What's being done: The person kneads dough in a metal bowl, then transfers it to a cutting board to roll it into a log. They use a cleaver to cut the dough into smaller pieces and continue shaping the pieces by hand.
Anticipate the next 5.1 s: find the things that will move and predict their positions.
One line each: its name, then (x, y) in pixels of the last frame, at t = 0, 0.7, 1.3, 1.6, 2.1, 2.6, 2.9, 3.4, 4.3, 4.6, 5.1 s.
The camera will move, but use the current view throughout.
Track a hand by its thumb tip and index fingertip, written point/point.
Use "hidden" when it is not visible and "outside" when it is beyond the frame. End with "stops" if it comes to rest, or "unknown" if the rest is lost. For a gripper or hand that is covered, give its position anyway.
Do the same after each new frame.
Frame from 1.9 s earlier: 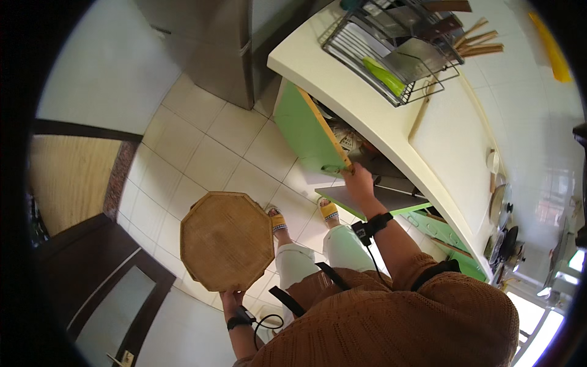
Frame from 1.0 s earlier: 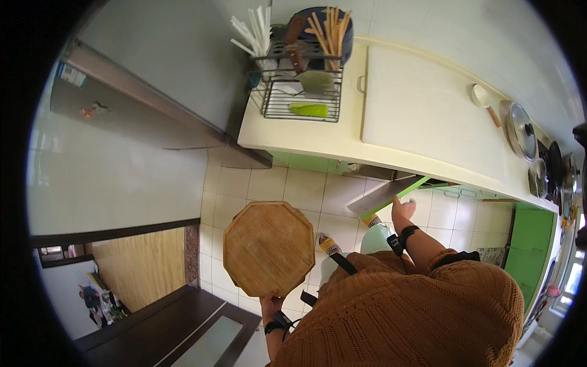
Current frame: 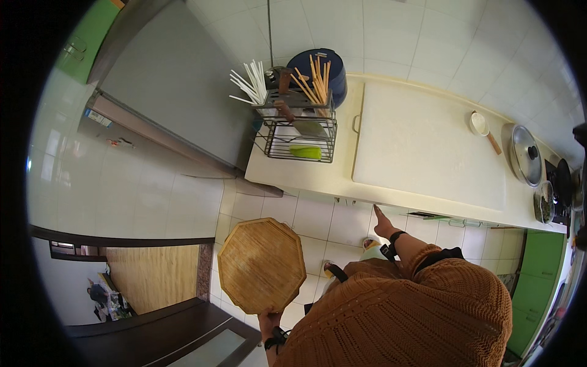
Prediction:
large octagonal bamboo tray: (261, 265) (288, 228) (379, 219) (399, 210) (415, 195) (403, 192) (393, 195) (401, 194) (477, 218) (510, 231) (566, 249)
smaller octagonal bamboo tray: hidden hidden hidden hidden hidden hidden hidden hidden (484, 211) (518, 224) (563, 202)
left hand: (271, 307)/(266, 294) (257, 275)/(258, 259) (314, 235)/(320, 221) (337, 214)/(343, 205) (359, 188)/(367, 188) (358, 195)/(360, 188) (347, 205)/(351, 196) (351, 205)/(352, 193) (427, 176)/(428, 181) (477, 184)/(478, 194) (538, 192)/(537, 199)
right hand: (375, 227)/(374, 205) (394, 239)/(395, 245) (422, 251)/(432, 237) (433, 250)/(442, 239) (452, 235)/(458, 226) (469, 241)/(460, 252) (467, 259)/(467, 258) (472, 243)/(465, 250) (489, 264)/(488, 263) (514, 272)/(514, 270) (550, 283)/(549, 280)

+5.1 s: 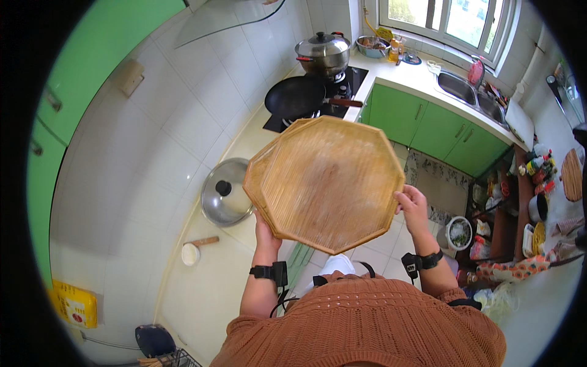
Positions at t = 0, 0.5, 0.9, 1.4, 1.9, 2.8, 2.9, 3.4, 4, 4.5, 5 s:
large octagonal bamboo tray: (332, 183) (400, 100) (375, 82) (332, 81) (299, 92) stops
smaller octagonal bamboo tray: (266, 170) (295, 97) (291, 99) (274, 96) (270, 114) stops
glass lid with black knob: (228, 191) (228, 191) (228, 191) (228, 191) (228, 191) (228, 191) (228, 191) (228, 191) (228, 191) (223, 188) (235, 159)
left hand: (254, 209)/(270, 199) (265, 123)/(275, 123) (269, 130)/(276, 129) (279, 122)/(280, 129) (292, 168)/(289, 166) (390, 69)/(390, 69) (394, 66)/(404, 67) (317, 182)/(312, 182) (295, 343)/(298, 339) (257, 353)/(261, 349) (223, 327)/(228, 324)
right hand: (397, 193)/(395, 189) (449, 142)/(446, 142) (424, 106)/(421, 107) (377, 84)/(375, 87) (329, 82)/(329, 87) (375, 82)/(370, 77) (402, 83)/(409, 79) (390, 160)/(396, 159) (240, 190)/(241, 182) (219, 190)/(222, 175) (233, 150)/(243, 142)

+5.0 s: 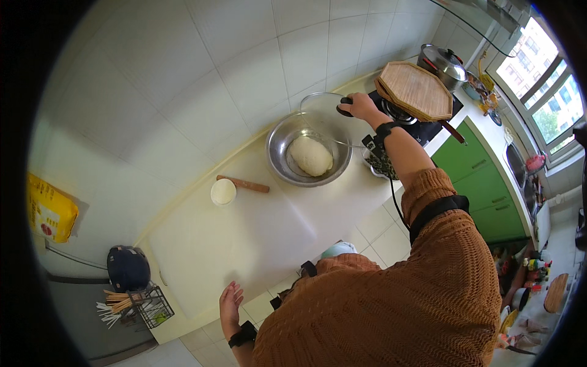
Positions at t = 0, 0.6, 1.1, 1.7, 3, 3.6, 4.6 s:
glass lid with black knob: (334, 117) (343, 115) (348, 116) stops
lump of dough: (311, 156) (311, 156) (311, 156) (309, 155) (307, 166) (300, 160) (302, 168)
left hand: (230, 286)/(234, 283) (272, 225)/(275, 220) (283, 212)/(284, 208) (276, 171)/(267, 172) (276, 175)/(266, 175) stops
right hand: (338, 107)/(348, 104) (343, 104)/(348, 101) (344, 107)/(351, 104) (310, 147)/(316, 140) (311, 156)/(317, 154) (298, 164)/(307, 170) (305, 160)/(308, 153)

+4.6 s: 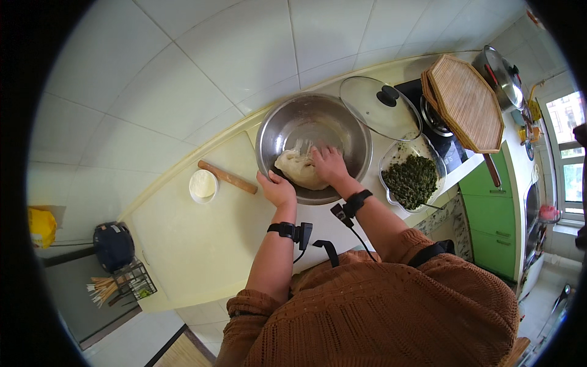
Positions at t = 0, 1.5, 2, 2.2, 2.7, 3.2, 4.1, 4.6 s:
large metal bowl: (314, 149) (314, 148) (314, 149) (313, 150) (309, 155) (305, 159) (322, 144) (309, 149)
lump of dough: (302, 169) (299, 172) (299, 171) (303, 168) (316, 150) (214, 244) (214, 232) (214, 232)
left hand: (269, 172)/(258, 169) (268, 170)/(259, 168) (267, 169)/(259, 168) (268, 169)/(260, 167) (273, 170)/(269, 167) (219, 276)/(222, 268) (263, 224)/(262, 205) (279, 161)/(259, 140)
right hand: (308, 158)/(314, 147) (287, 172)/(297, 169) (297, 172)/(300, 157) (308, 160)/(303, 161) (329, 150)/(314, 140) (228, 274)/(210, 237) (321, 168)/(329, 155) (310, 166)/(313, 146)

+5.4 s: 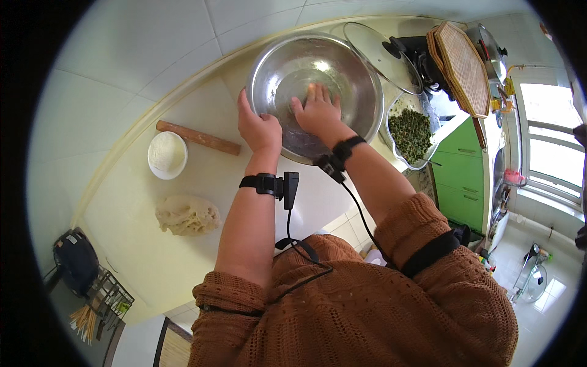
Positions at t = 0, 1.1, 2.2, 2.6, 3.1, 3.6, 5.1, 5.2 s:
lump of dough: (187, 215) (187, 215) (187, 215) (183, 209) (186, 207) (191, 209) (190, 232) (179, 253)
left hand: (261, 114)/(244, 89) (263, 113)/(245, 89) (162, 192)/(173, 165) (175, 302)/(172, 291) (185, 295)/(180, 283) (181, 287)/(177, 275) (143, 294)/(143, 283) (144, 296)/(142, 283)
right hand: (295, 100)/(315, 85) (314, 117)/(340, 104) (276, 174)/(232, 171) (201, 238)/(183, 210) (220, 240)/(199, 218) (196, 176)/(199, 181) (190, 232)/(172, 222) (183, 257)/(162, 242)

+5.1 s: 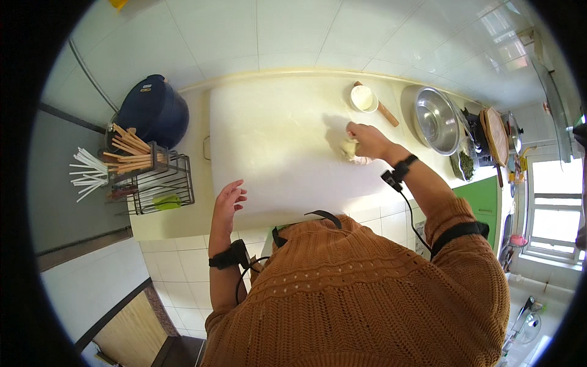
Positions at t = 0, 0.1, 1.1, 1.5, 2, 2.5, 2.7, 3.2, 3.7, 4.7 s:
lump of dough: (355, 150) (360, 149) (222, 195) (287, 172) (310, 164) (296, 148) (294, 143) (297, 153) (294, 130) (294, 123)
left hand: (236, 190)/(241, 182) (239, 191)/(240, 181) (201, 202)/(212, 185) (288, 181)/(286, 166) (306, 159)/(302, 150) (289, 124)/(282, 112) (287, 117)/(280, 108) (298, 163)/(289, 147) (286, 104)/(281, 99) (279, 106)/(272, 94)
right hand: (358, 148)/(351, 134) (367, 150)/(360, 132) (251, 153)/(250, 132) (324, 148)/(325, 138) (308, 164)/(306, 158) (294, 120)/(297, 118) (289, 120)/(297, 116) (299, 160)/(299, 148) (287, 111)/(293, 109) (285, 98)/(291, 92)

